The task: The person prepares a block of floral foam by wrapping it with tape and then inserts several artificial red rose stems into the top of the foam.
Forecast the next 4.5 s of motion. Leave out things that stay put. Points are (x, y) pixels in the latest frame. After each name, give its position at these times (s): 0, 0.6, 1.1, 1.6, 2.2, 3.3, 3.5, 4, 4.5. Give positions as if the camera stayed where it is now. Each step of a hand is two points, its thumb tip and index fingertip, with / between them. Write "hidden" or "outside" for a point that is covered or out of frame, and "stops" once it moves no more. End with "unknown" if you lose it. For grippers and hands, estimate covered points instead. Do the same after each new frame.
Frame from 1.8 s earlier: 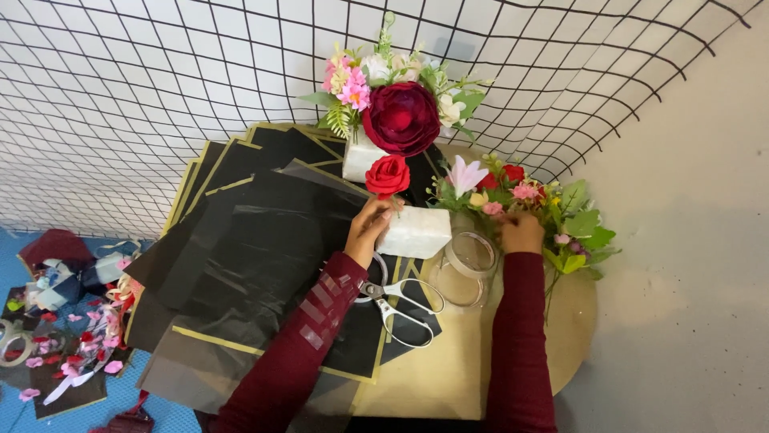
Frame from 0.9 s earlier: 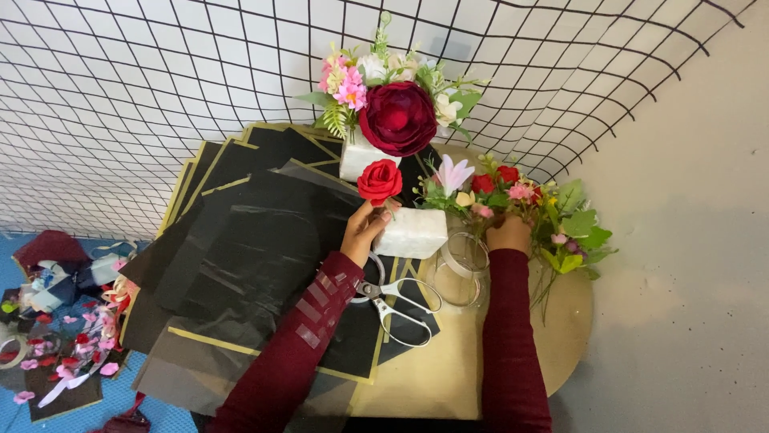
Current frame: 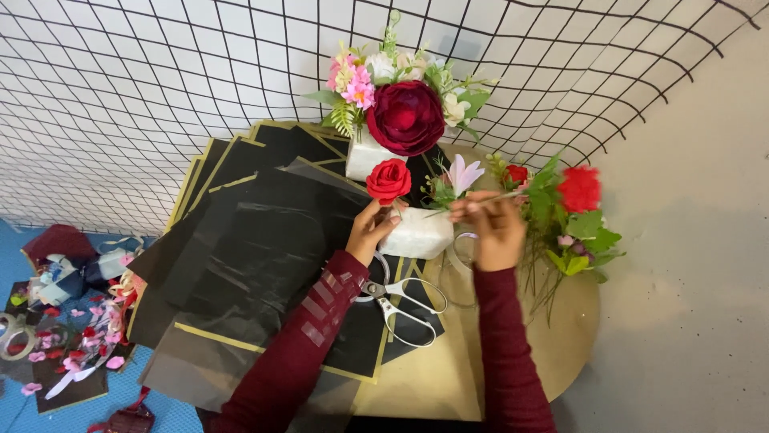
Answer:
red artificial rose: (388, 180) (393, 184) (395, 185) (395, 183) (397, 182) (396, 190) (399, 188) (399, 193) (399, 201)
red rose with green leaves: (579, 189) (493, 152) (491, 153) (494, 152) (469, 159) (457, 179) (449, 193) (441, 198) (439, 197)
left hand: (399, 220)/(394, 196) (405, 223)/(399, 198) (407, 222)/(403, 197) (406, 221)/(402, 196) (405, 220)/(402, 199) (410, 226)/(405, 195) (405, 228)/(403, 201) (405, 230)/(405, 217) (409, 229)/(408, 212)
right hand: (472, 203)/(472, 196) (432, 206)/(428, 207) (425, 210)/(422, 213) (424, 207)/(424, 214) (417, 210)/(421, 217) (419, 212)/(424, 213) (422, 224)/(423, 229) (424, 221)/(421, 211) (416, 217)/(425, 204)

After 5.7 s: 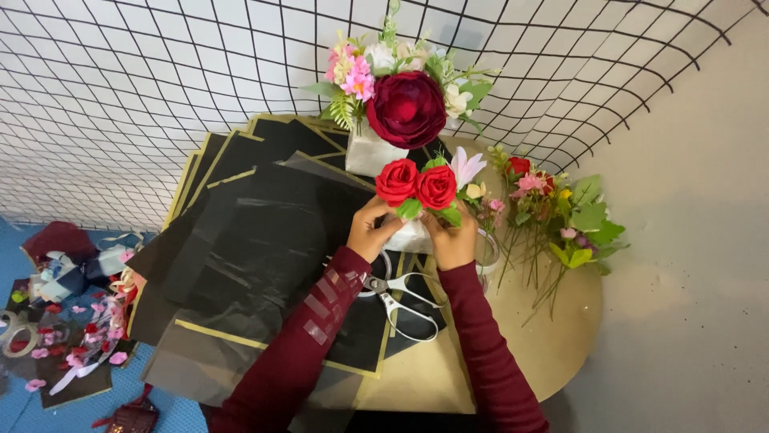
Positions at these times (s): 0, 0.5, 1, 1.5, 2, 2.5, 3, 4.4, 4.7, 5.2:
red rose with pale green buds: (518, 166) (518, 166) (518, 166) (523, 165) (590, 125) (517, 163) (512, 169) (506, 154) (506, 165) (466, 192)
right hand: (417, 209)/(425, 198) (416, 206)/(428, 193) (491, 205)/(492, 192) (511, 220)/(504, 227) (522, 191)/(524, 191) (452, 208)/(454, 207) (452, 208)/(454, 211) (444, 206)/(446, 207) (447, 210)/(448, 209) (444, 227)/(444, 220)

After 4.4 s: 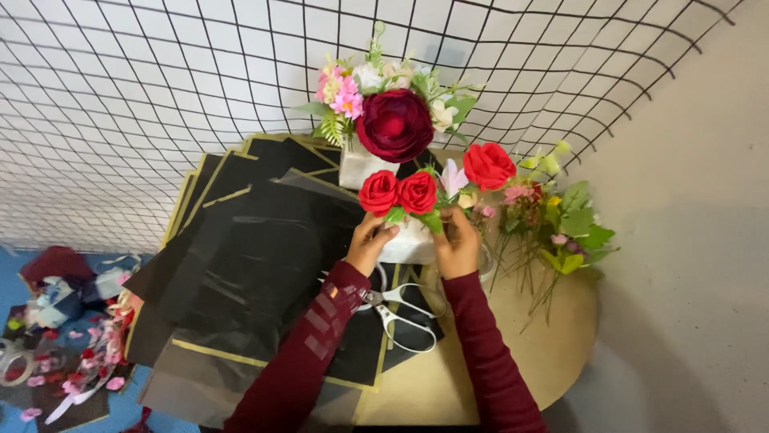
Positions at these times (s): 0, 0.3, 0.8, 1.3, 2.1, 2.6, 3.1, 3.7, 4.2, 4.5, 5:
red artificial rose: (379, 192) (382, 194) (383, 193) (380, 193) (377, 194) (378, 197) (379, 195) (371, 197) (353, 193) (356, 197) (370, 187)
red rose with green leaves: (417, 192) (421, 195) (420, 196) (418, 194) (413, 199) (416, 197) (416, 196) (407, 198) (390, 191) (391, 195) (405, 181)
red rose with pale green buds: (489, 166) (490, 177) (454, 203) (457, 169) (450, 202) (449, 194) (449, 197) (442, 196) (423, 188) (426, 192) (438, 177)
red rose with white-green sprig: (532, 193) (532, 193) (532, 193) (532, 193) (532, 193) (532, 193) (532, 193) (532, 193) (532, 193) (526, 190) (534, 167)
pink flower sprig: (518, 194) (518, 194) (518, 194) (518, 194) (518, 194) (518, 194) (518, 194) (518, 194) (518, 194) (509, 193) (519, 167)
right hand: (432, 217)/(434, 219) (436, 221)/(437, 220) (434, 238)/(434, 231) (431, 215)/(429, 218) (434, 231)/(432, 217) (426, 231)/(427, 224) (425, 230)/(431, 211) (423, 231)/(425, 226) (512, 230)/(514, 223) (510, 238)/(508, 237) (516, 225)/(514, 221)

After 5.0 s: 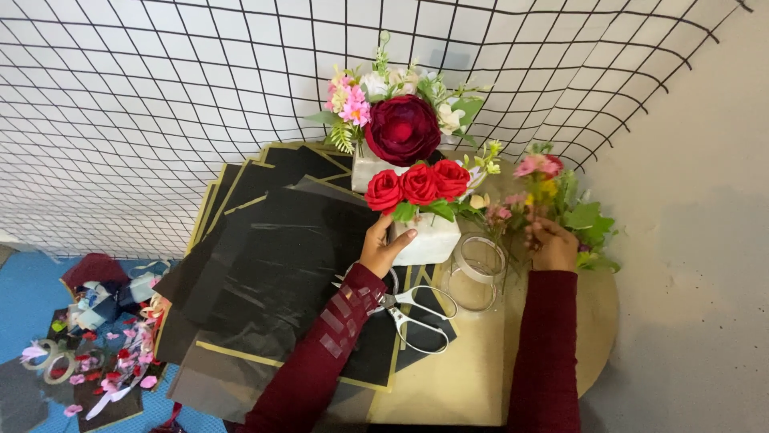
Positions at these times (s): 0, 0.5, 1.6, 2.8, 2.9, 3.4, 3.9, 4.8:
red rose with white-green sprig: (549, 165) (518, 169) (515, 173) (554, 164) (542, 170) (531, 183) (531, 183) (499, 212)
pink flower sprig: (533, 166) (535, 160) (498, 211) hidden hidden hidden hidden (524, 185)
right hand: (534, 224)/(532, 220) (534, 231)/(527, 226) (524, 230)/(523, 225) (489, 218)/(494, 216) (480, 219)/(488, 215) (472, 219)/(475, 218) (473, 219)/(475, 220) (462, 224)/(464, 220)

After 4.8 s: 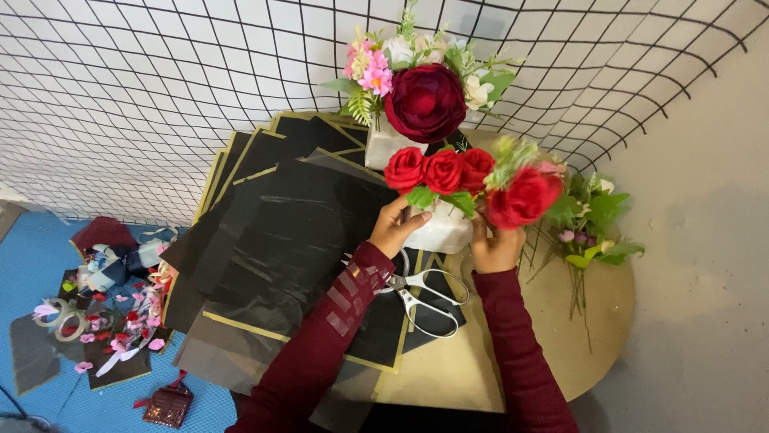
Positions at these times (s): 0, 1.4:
right hand: (479, 209)/(482, 205) (466, 221)/(471, 217)

